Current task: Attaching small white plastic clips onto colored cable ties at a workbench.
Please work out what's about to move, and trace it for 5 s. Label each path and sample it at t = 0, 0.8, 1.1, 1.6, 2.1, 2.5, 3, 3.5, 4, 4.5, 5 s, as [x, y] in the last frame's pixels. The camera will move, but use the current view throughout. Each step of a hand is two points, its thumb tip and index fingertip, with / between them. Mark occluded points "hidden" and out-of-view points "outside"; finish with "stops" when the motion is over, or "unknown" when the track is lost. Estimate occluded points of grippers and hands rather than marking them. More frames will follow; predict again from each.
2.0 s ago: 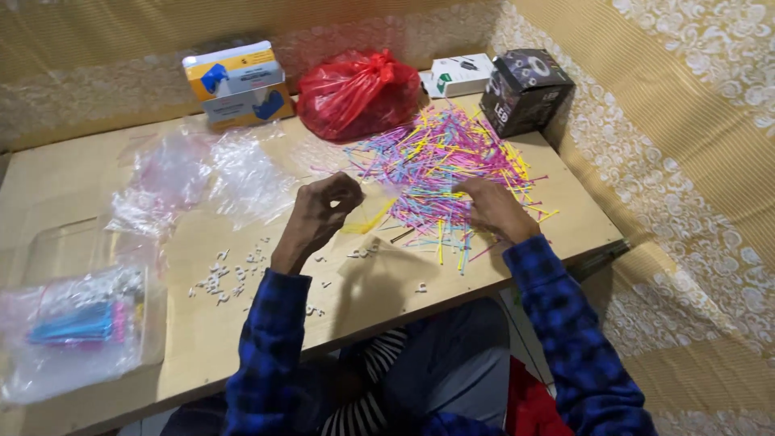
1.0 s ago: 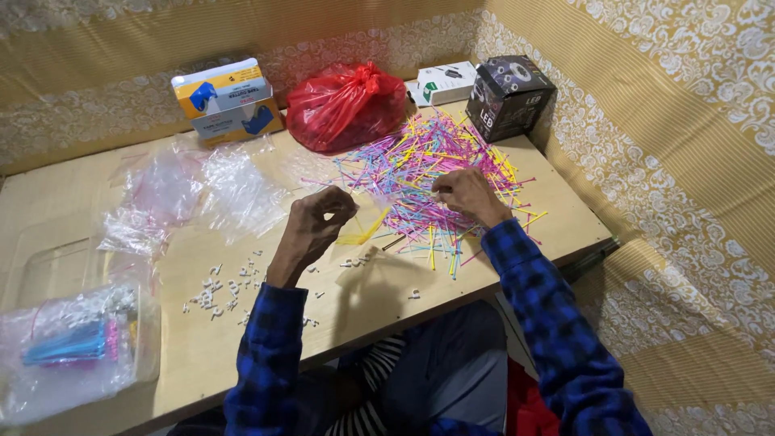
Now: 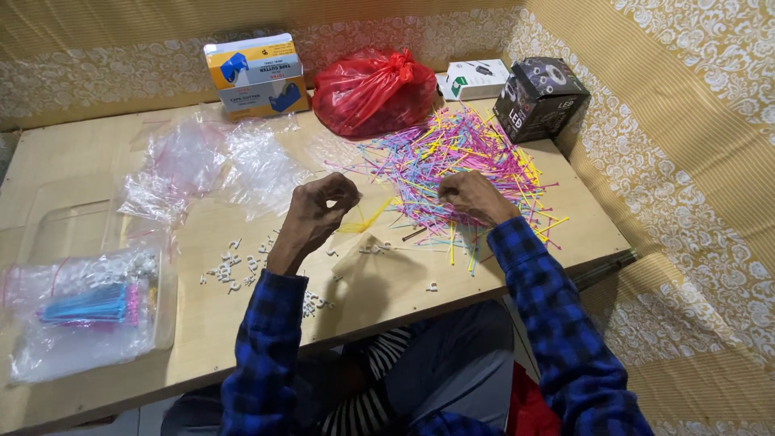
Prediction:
clear plastic bag of yellow cable ties: [368, 213] [366, 215] [364, 214] [353, 214] [373, 211] [383, 208] [389, 214] [393, 212] [390, 213] [388, 217] [381, 213]
yellow cable tie: hidden hidden hidden hidden [437, 166] [441, 149] [389, 203] hidden hidden hidden hidden
left hand: [354, 202]/[358, 198] [353, 202]/[357, 199] [352, 200]/[356, 198] [340, 201]/[344, 199] [360, 198]/[364, 195] [376, 194]/[378, 191] [385, 193]/[387, 191] [383, 197]/[386, 194] [381, 197]/[382, 194] [379, 202]/[383, 198] [370, 198]/[374, 193]
right hand: [444, 199]/[437, 196] [424, 202]/[424, 197] [433, 192]/[432, 190] [415, 187]/[413, 182] [434, 174]/[435, 167] [429, 157]/[436, 151] [401, 184]/[399, 180] [463, 242]/[441, 233] [467, 225]/[452, 220] [440, 226]/[438, 219] [451, 192]/[450, 183]

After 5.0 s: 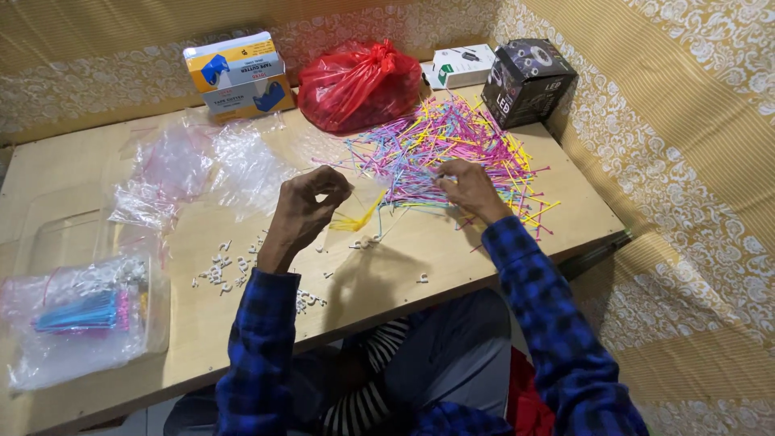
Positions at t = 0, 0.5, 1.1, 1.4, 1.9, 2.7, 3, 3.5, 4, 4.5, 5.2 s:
clear plastic bag of yellow cable ties: [361, 210] [361, 208] [365, 208] [363, 208] [368, 207] [364, 202] [363, 205] [367, 209] [375, 207] stops
yellow cable tie: hidden hidden hidden hidden [438, 172] [419, 171] [405, 178] hidden hidden hidden hidden
left hand: [349, 195]/[353, 190] [350, 195]/[353, 190] [354, 195]/[356, 190] [352, 194]/[354, 190] [355, 193]/[358, 189] [355, 190]/[357, 185] [354, 191]/[356, 185] [362, 196]/[364, 190] [365, 191]/[368, 188] [372, 188]/[374, 185] [372, 195]/[372, 190]
right hand: [438, 184]/[437, 175] [441, 175]/[435, 167] [434, 192]/[430, 187] [421, 199]/[423, 195] [438, 175]/[436, 168] [414, 174]/[412, 159] [410, 174]/[393, 151] [381, 178]/[366, 176] [380, 171]/[375, 164] [446, 159]/[440, 155] [448, 163]/[448, 162]

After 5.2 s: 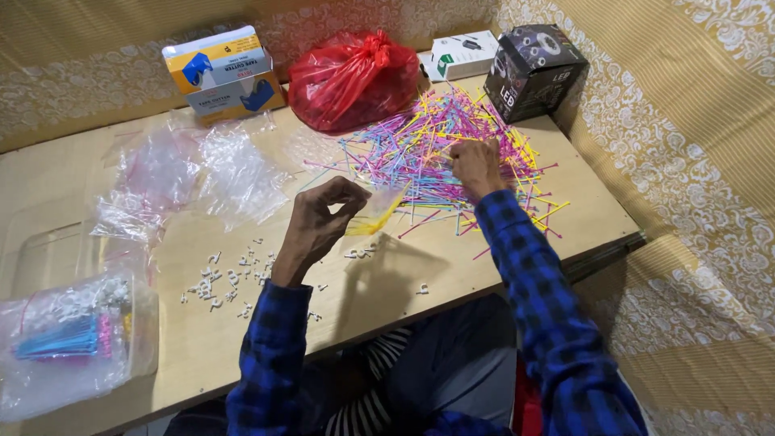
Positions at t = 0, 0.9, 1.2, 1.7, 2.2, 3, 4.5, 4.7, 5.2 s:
clear plastic bag of yellow cable ties: [378, 212] [382, 233] [389, 247] [401, 241] [399, 232] [363, 218] [297, 183] [295, 189] [294, 196]
small bunch of yellow cable ties: hidden [485, 131] [493, 156] [484, 145] [479, 147] [393, 140] hidden hidden hidden
left hand: [369, 204]/[370, 199] [372, 219]/[373, 215] [377, 230]/[378, 224] [388, 228]/[390, 223] [387, 217]/[388, 212] [352, 204]/[353, 199] [268, 181]/[262, 179] [262, 184]/[256, 184] [259, 182]/[256, 183]
right hand: [451, 160]/[451, 159] [471, 150]/[469, 134] [495, 161]/[484, 152] [480, 156]/[480, 153] [476, 152]/[474, 146] [385, 155]/[388, 146] [315, 168]/[323, 162] [312, 179]/[314, 168] [311, 188]/[308, 175]

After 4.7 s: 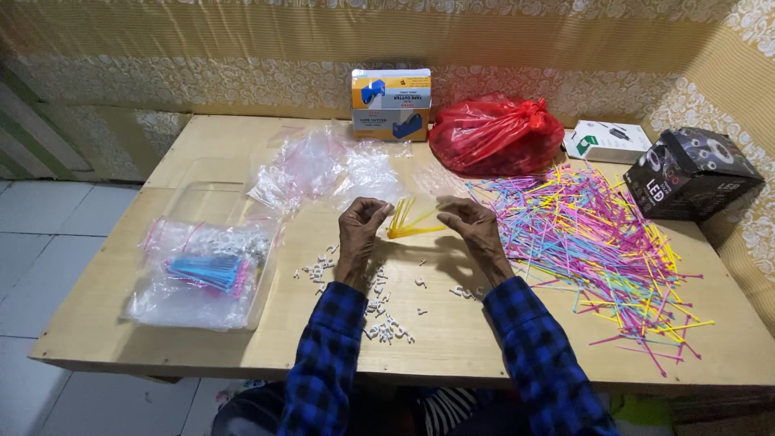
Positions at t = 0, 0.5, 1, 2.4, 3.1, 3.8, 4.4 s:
clear plastic bag of yellow cable ties: [417, 219] [415, 224] [413, 222] [415, 232] [435, 218] stops
left hand: [390, 205]/[385, 203] [392, 203]/[387, 202] [387, 199]/[383, 201] [388, 200]/[383, 201] [418, 227]/[410, 219] [418, 221]/[415, 221] [416, 221]/[413, 219]
right hand: [436, 215]/[441, 206] [432, 223]/[433, 210] [428, 220]/[430, 201] [424, 236]/[422, 223] [448, 206]/[459, 183] [430, 225]/[431, 204] [423, 230]/[425, 213]

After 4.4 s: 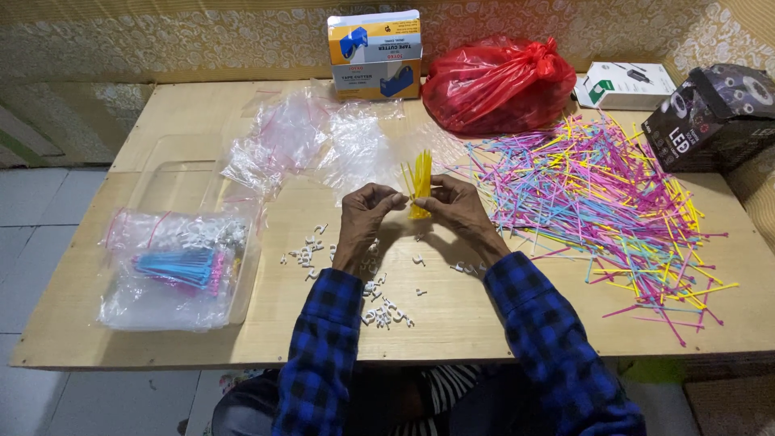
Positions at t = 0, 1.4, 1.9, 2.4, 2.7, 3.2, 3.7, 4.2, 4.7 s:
clear plastic bag of yellow cable ties: [419, 189] [409, 190] [350, 209] [149, 279] [147, 281] [146, 284] [154, 282] stops
left hand: [403, 195]/[400, 193] [389, 189]/[384, 186] [306, 229]/[305, 228] [122, 309]/[76, 315] [122, 313]/[73, 315] [124, 297]/[112, 297] [113, 313]/[90, 302] [280, 247]/[280, 224] [272, 248]/[269, 220]
right hand: [412, 204]/[414, 184] [414, 205]/[413, 190] [384, 204]/[381, 193] [175, 255]/[169, 238] [187, 258]/[181, 246] [179, 274]/[165, 264] [200, 255]/[176, 233] [282, 209]/[268, 186] [285, 200]/[272, 190]

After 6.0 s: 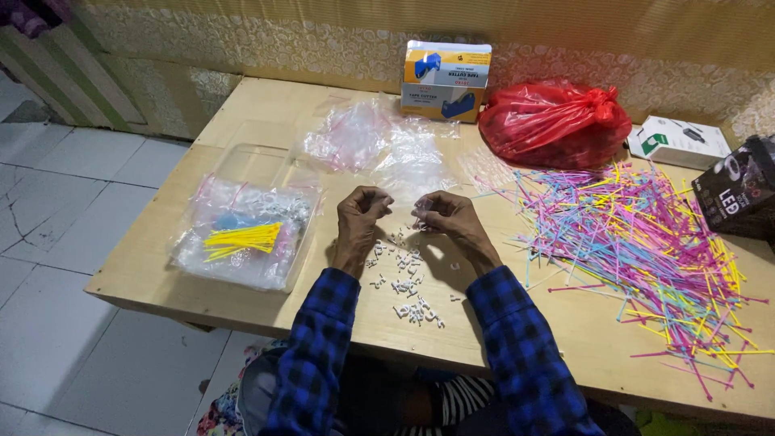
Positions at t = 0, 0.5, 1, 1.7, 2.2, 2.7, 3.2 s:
empty clear plastic bag: [401, 216] [406, 207] [408, 215] [406, 213] [405, 214] [398, 239] [387, 242]
left hand: [391, 197]/[385, 193] [391, 196]/[370, 178] [423, 212]/[407, 197] [396, 204]/[398, 206] [404, 215]/[405, 197] [387, 223]/[386, 224] [373, 238]/[373, 238]
right hand: [414, 213]/[417, 203] [417, 204]/[420, 194] [414, 200]/[411, 194] [419, 207]/[408, 206] [416, 206]/[410, 203] [400, 216]/[408, 213] [509, 295]/[523, 258]

